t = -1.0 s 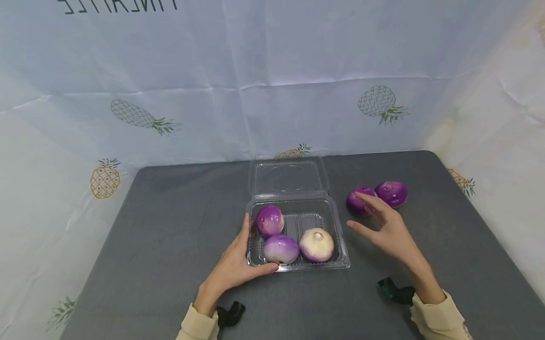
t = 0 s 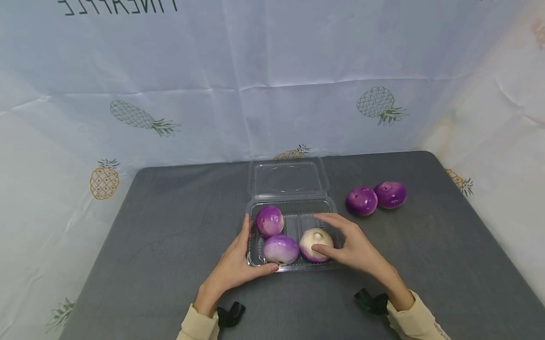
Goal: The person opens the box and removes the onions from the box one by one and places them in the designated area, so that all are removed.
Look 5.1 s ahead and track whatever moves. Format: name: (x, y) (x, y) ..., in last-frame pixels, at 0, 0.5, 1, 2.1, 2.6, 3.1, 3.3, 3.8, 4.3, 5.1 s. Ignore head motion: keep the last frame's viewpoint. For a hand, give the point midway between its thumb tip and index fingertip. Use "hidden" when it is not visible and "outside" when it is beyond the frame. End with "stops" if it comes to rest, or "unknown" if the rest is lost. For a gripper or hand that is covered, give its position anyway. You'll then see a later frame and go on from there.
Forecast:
white onion with purple tinge: (316, 245) (316, 245) (316, 245) (317, 243) (316, 238) (315, 234) (316, 233) (319, 230) (332, 223) (377, 209)
right hand: (314, 234) (312, 240) (310, 243) (307, 246) (308, 241) (308, 238) (310, 237) (315, 233) (330, 226) (375, 212)

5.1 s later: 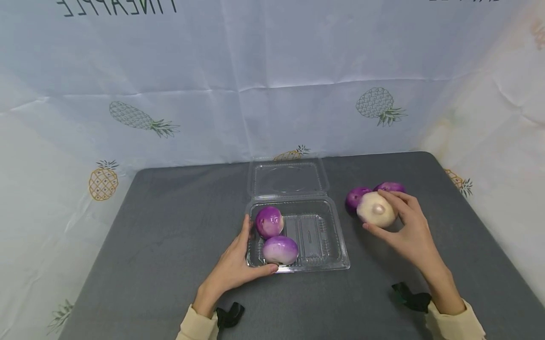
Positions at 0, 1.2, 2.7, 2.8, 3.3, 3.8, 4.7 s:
white onion with purple tinge: (376, 210) (425, 199) (422, 201) stops
right hand: (375, 213) (427, 195) (426, 198) (427, 198) (426, 199) (429, 199) (424, 192)

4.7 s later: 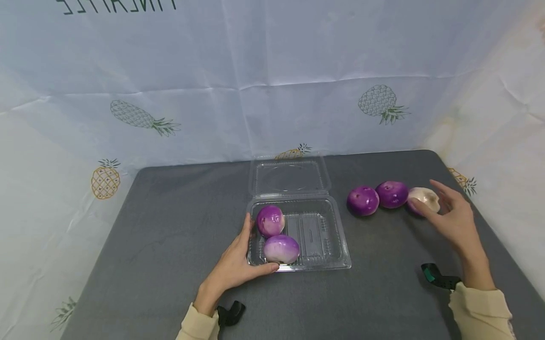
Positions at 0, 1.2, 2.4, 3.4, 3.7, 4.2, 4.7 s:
right hand: (427, 191) (358, 207) (312, 227) (286, 242) (281, 248) stops

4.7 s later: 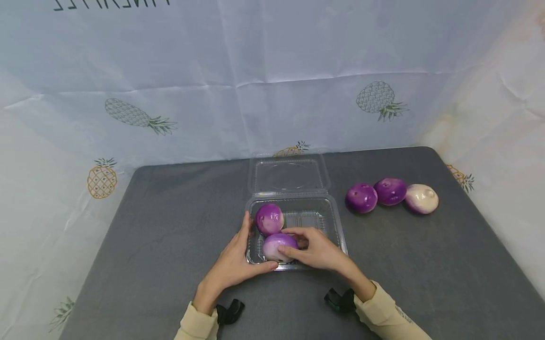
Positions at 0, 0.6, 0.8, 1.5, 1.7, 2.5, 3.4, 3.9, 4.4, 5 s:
light purple onion: (281, 246) (285, 247) (285, 247) (285, 246) (286, 245) (323, 227) (369, 228) (388, 231) (385, 232) (383, 230)
right hand: (279, 244) (282, 245) (282, 247) (280, 247) (283, 246) (320, 232) (368, 233) (386, 238) (386, 236) (385, 233)

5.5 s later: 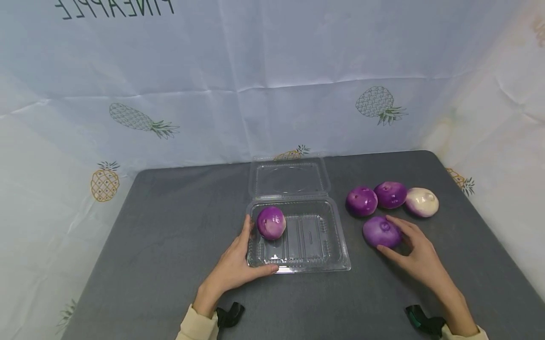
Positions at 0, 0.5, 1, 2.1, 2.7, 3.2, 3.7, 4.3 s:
right hand: (385, 235) (387, 236) (383, 231) (336, 217) (299, 219) (279, 225) (268, 229) (264, 231)

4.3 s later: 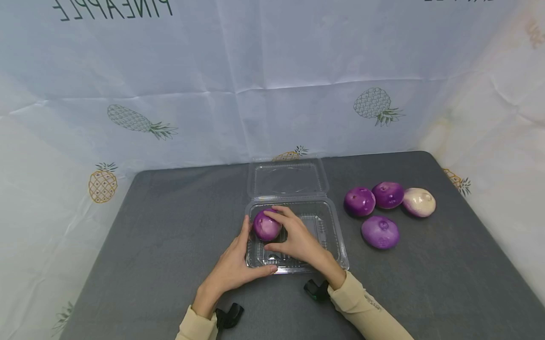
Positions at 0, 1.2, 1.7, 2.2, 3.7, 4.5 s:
deep purple onion with pale patch: (267, 226) (270, 224) (276, 221) (300, 219) (403, 217) (418, 225)
right hand: (263, 232) (265, 228) (272, 226) (297, 224) (403, 224) (419, 228)

